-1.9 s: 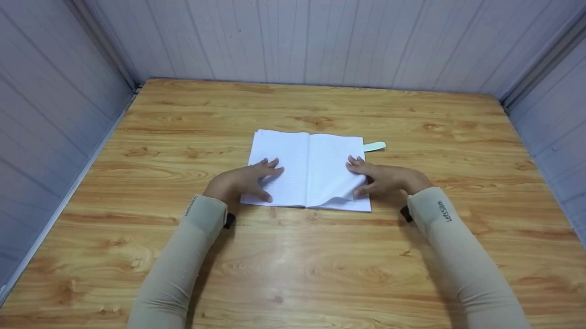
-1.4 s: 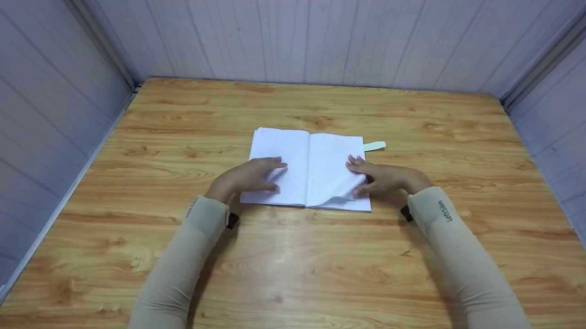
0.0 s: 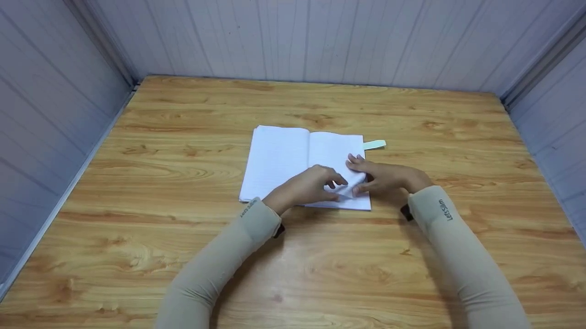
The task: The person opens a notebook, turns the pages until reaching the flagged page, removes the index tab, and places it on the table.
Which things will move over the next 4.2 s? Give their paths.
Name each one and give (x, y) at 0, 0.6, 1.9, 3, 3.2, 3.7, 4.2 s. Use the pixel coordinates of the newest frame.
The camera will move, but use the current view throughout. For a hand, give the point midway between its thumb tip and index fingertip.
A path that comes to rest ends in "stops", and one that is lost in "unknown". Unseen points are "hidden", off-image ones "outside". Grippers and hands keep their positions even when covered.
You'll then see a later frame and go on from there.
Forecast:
left hand: (341, 191) (340, 188) (311, 149) (284, 160) (279, 170) (268, 179) (267, 182)

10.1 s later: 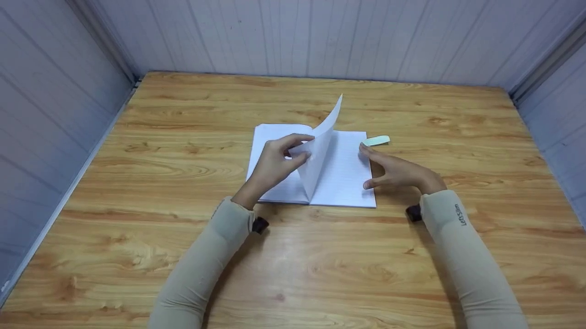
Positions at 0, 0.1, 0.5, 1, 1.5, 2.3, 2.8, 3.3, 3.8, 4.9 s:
left hand: (309, 145) (308, 145) (303, 149) (292, 163) (276, 176) (269, 177) unknown

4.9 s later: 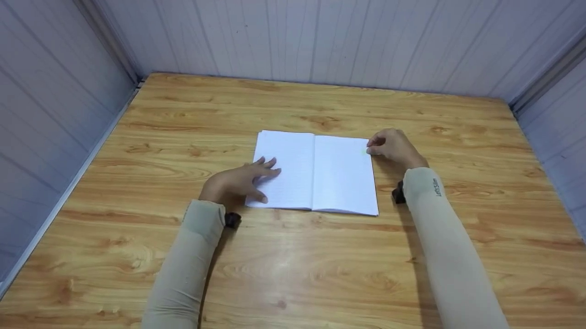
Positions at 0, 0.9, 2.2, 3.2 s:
pale green index tab: (374, 151) (373, 154) (385, 157) (384, 157)
right hand: (366, 148) (365, 151) (380, 152) (379, 153)

